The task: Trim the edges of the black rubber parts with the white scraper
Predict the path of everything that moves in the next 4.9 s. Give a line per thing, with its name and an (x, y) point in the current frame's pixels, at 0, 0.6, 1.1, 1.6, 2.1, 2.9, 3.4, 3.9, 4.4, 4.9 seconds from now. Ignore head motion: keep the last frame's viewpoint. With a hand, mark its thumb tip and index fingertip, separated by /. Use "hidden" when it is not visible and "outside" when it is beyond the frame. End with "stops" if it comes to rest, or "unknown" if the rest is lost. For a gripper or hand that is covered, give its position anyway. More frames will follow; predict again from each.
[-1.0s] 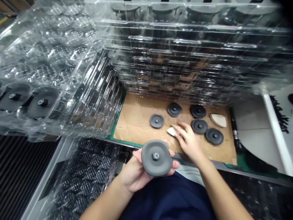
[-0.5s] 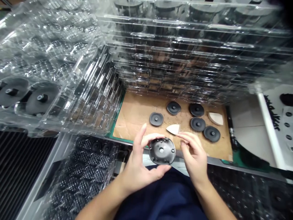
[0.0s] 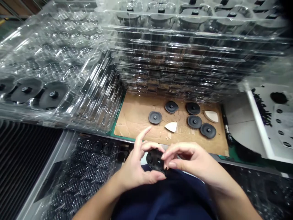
black oval rubber part: (157, 161) (163, 188) outside outside outside hidden hidden hidden hidden hidden
black oval rubber part: (155, 117) (155, 117) (155, 117) (155, 117) (155, 122) (141, 131) (151, 130) (157, 134) (171, 134) (173, 154)
white triangular scraper: (171, 127) (171, 127) (171, 127) (171, 127) (170, 125) (167, 122) (159, 120) (164, 141) (181, 125) (171, 124)
left hand: (166, 180)/(154, 128) (173, 187)/(156, 178) unknown
right hand: (165, 166)/(161, 159) (177, 161)/(172, 159) unknown

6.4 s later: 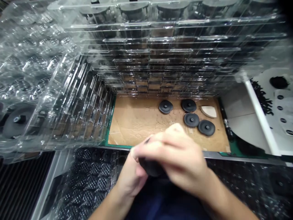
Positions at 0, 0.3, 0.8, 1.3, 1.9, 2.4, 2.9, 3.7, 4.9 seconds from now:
black oval rubber part: (151, 165) (149, 147) (148, 144) (145, 153) (145, 158) (150, 161) (150, 167) (147, 142) (154, 160)
white triangular scraper: hidden (158, 128) (164, 136) (148, 167) (168, 151) (158, 148) (131, 148) (136, 155) (168, 145)
left hand: (147, 169)/(157, 140) (144, 164)/(149, 132) (144, 156)/(146, 129) (143, 160)/(152, 138) (133, 165)/(150, 140) (146, 166)/(160, 144) (148, 160)/(159, 140) (145, 155)/(146, 134) (142, 173)/(153, 142)
right hand: (155, 150)/(140, 152) (166, 132)/(158, 126) (165, 141)/(158, 130) (155, 164)/(143, 162) (170, 146)/(165, 143) (160, 149)/(146, 148) (158, 145)/(142, 145) (150, 162)/(136, 156) (177, 151)/(167, 140)

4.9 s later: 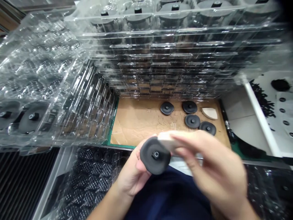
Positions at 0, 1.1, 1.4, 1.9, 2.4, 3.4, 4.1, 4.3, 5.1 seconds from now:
black oval rubber part: (155, 155) (151, 145) (147, 147) (156, 153) (155, 158) (153, 170) (148, 143) (145, 158) (149, 172)
white triangular scraper: (168, 142) (185, 144) (151, 163) (166, 148) hidden hidden (138, 154) (140, 147) hidden
left hand: (144, 166)/(155, 140) (155, 154)/(148, 128) (155, 156)/(150, 134) (153, 162)/(158, 138) unknown
right hand: (177, 148)/(167, 137) (182, 145)/(177, 134) (152, 158)/(140, 154) (173, 152)/(161, 145) (155, 149)/(140, 151) (157, 151)/(141, 155) (152, 157)/(140, 149) (146, 153)/(136, 147) (151, 149)/(137, 152)

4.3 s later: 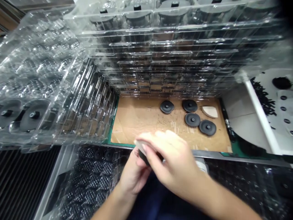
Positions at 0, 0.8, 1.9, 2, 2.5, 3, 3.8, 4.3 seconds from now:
black oval rubber part: (145, 157) (148, 170) (142, 152) (141, 154) (150, 170) (78, 165) hidden hidden
white triangular scraper: (140, 146) hidden (158, 129) stops
left hand: (146, 154)/(150, 138) (138, 162)/(157, 148) (149, 166)/(126, 131) (149, 168)/(126, 132) (140, 170)/(143, 174) (76, 162)/(74, 161) unknown
right hand: (146, 151)/(136, 146) (151, 147)/(137, 150) (162, 148)/(158, 140) (154, 158)/(150, 148) (156, 157)/(154, 155) (157, 153)/(156, 153) (198, 95)/(184, 95) outside

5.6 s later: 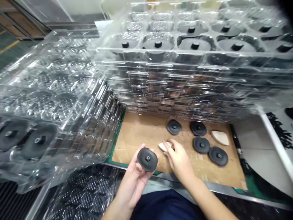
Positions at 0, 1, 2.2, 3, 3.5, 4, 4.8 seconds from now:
black oval rubber part: (147, 159) (152, 178) (169, 202) (167, 192) (165, 184) (163, 176) (156, 182)
white triangular scraper: (164, 147) (150, 198) (174, 154) (165, 183) (166, 166) (167, 154) (154, 164)
left hand: (138, 163)/(144, 147) (156, 192)/(153, 159) (162, 197)/(177, 177) (170, 203)/(171, 167) unknown
right hand: (167, 149)/(162, 143) (155, 195)/(141, 190) (175, 157)/(167, 147) (177, 186)/(164, 178) (181, 189)/(161, 183) (173, 158)/(161, 158) (163, 179)/(151, 170)

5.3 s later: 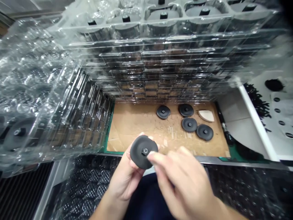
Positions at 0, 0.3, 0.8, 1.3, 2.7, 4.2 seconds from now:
black oval rubber part: (144, 152) (144, 149) (140, 138) (134, 141) (142, 152) (138, 155)
white triangular scraper: (151, 156) (147, 160) (161, 147) (164, 143) (159, 143) (157, 155)
left hand: (148, 156)/(144, 135) (147, 153)/(142, 134) (133, 144)/(137, 128) (128, 149)/(132, 131) (135, 160)/(141, 138) (146, 170)/(133, 139)
right hand: (162, 159)/(151, 153) (160, 161)/(149, 153) (163, 146)/(158, 144) (164, 141)/(158, 140) (159, 152)/(149, 146) (158, 166)/(147, 158)

